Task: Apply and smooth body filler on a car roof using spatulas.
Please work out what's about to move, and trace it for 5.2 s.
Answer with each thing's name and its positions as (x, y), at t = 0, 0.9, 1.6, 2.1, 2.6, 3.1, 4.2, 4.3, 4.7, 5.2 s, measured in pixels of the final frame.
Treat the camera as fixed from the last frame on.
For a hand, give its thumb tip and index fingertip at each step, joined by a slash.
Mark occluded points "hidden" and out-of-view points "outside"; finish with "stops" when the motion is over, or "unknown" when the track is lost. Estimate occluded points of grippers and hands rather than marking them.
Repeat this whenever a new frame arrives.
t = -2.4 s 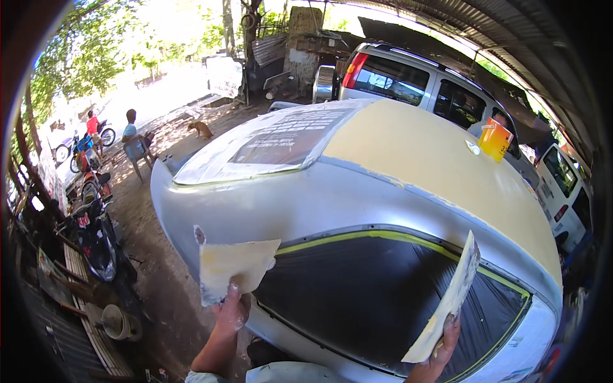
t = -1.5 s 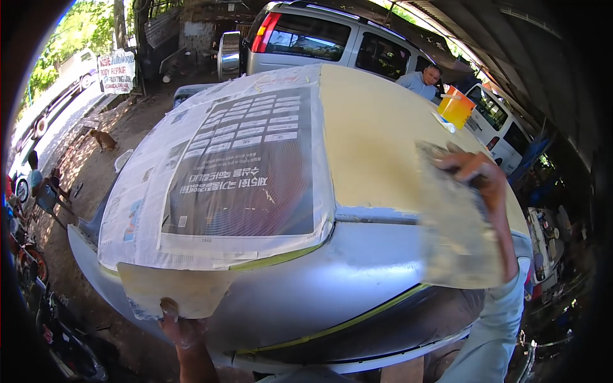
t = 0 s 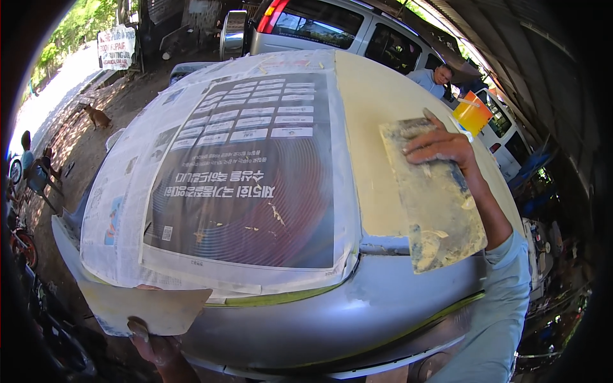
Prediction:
small putty spatula: (144, 310) (149, 313) (154, 318) (157, 323) (168, 347) outside (365, 153) (361, 143) (349, 131) (370, 193)
long wide putty spatula: (433, 194) (435, 214) (404, 250) (403, 254) (532, 163) (454, 323) (458, 286) (457, 286) (466, 299) (456, 298)
left hand: (126, 324)/(137, 291) (138, 325)/(135, 297) (177, 332)/(140, 325) (173, 337)/(137, 324) (162, 363)/(148, 345) outside (356, 173)/(366, 148) (354, 160)/(362, 138) (346, 141)/(346, 128) (349, 203)/(376, 188)
right hand: (419, 174)/(412, 161) (424, 198)/(417, 184) (400, 230)/(394, 216) (403, 235)/(398, 220) (506, 214)/(498, 190) (453, 341)/(452, 320) (457, 312)/(457, 297) (453, 316)/(456, 301) (452, 331)/(462, 316) (447, 328)/(453, 315)

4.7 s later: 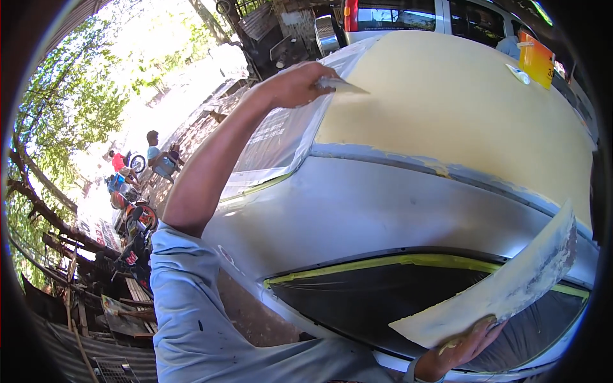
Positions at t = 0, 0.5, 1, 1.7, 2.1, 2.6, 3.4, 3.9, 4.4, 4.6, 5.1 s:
small putty spatula: (340, 85) (347, 123) (319, 303) (306, 114) (331, 98) (319, 88) (339, 104) (317, 157) (278, 225) (311, 234) (347, 94)
long wide putty spatula: (503, 287) (497, 287) (425, 210) (528, 241) (512, 255) (511, 269) (501, 277) (490, 257) (421, 209) (464, 195) (507, 225)
left hand: (334, 92)/(341, 84) (325, 131)/(353, 119) (304, 300)/(329, 297) (307, 134)/(332, 111) (312, 105)/(331, 94) (312, 99)/(331, 89) (324, 110)/(341, 103) (285, 171)/(324, 144) (275, 247)/(300, 222) (298, 256)/(336, 237) (334, 102)/(353, 91)
right hand: (469, 331)/(491, 313) (469, 327)/(489, 314) (412, 256)/(427, 224) (495, 282)/(525, 270) (479, 299)/(500, 285) (480, 310)/(504, 298) (484, 316)/(499, 299) (472, 296)/(495, 277) (425, 236)/(432, 208) (440, 242)/(457, 218) (481, 267)/(509, 252)

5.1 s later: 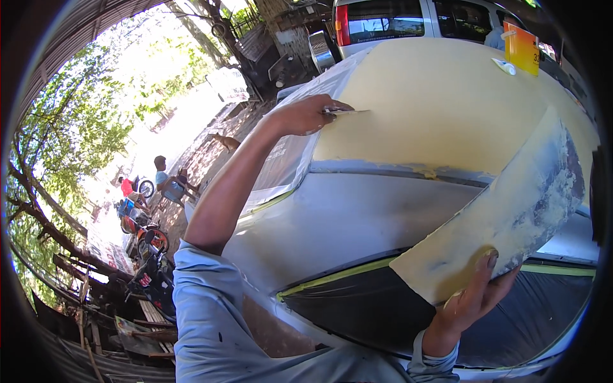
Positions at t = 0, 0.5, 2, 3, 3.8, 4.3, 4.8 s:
small putty spatula: (343, 112) (304, 154) (304, 188) (348, 119) (323, 296) (292, 155) (292, 124)
long wide putty spatula: (503, 218) (502, 220) (485, 217) (475, 219) (408, 204) (476, 253) (471, 255)
left hand: (331, 120)/(348, 108) (295, 157)/(327, 137) (288, 210)/(317, 178) (331, 127)/(349, 114) (312, 319)/(330, 298) (275, 167)/(304, 153) (282, 141)/(302, 127)
right hand: (480, 261)/(509, 244) (484, 269)/(503, 248) (470, 258)/(487, 234) (469, 258)/(485, 233) (409, 252)/(420, 223) (471, 285)/(484, 252) (467, 288)/(482, 256)

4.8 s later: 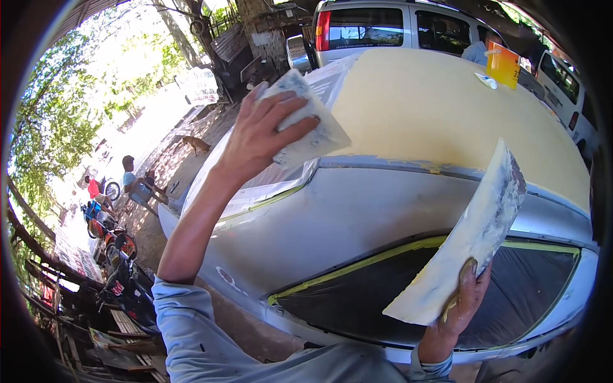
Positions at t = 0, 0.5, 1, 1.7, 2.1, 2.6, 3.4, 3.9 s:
small putty spatula: (303, 120) (312, 236) (314, 144) (368, 59) (231, 217) (257, 339) (249, 367) outside
long wide putty spatula: (469, 239) (440, 252) (466, 258) (467, 261) (402, 269) (282, 341) (288, 374) (278, 365)
left hand: (289, 136)/(315, 123) (310, 254)/(340, 249) (303, 154)/(333, 155) (343, 80)/(377, 63) (222, 231)/(216, 201) (234, 315)/(259, 310) (237, 375)/(238, 364) outside
right hand: (472, 266)/(477, 240) (456, 265)/(448, 241) (467, 277)/(469, 252) (456, 286)/(468, 258) (400, 286)/(410, 257) (291, 352)/(296, 327) outside/(299, 371) (274, 381)/(283, 367)

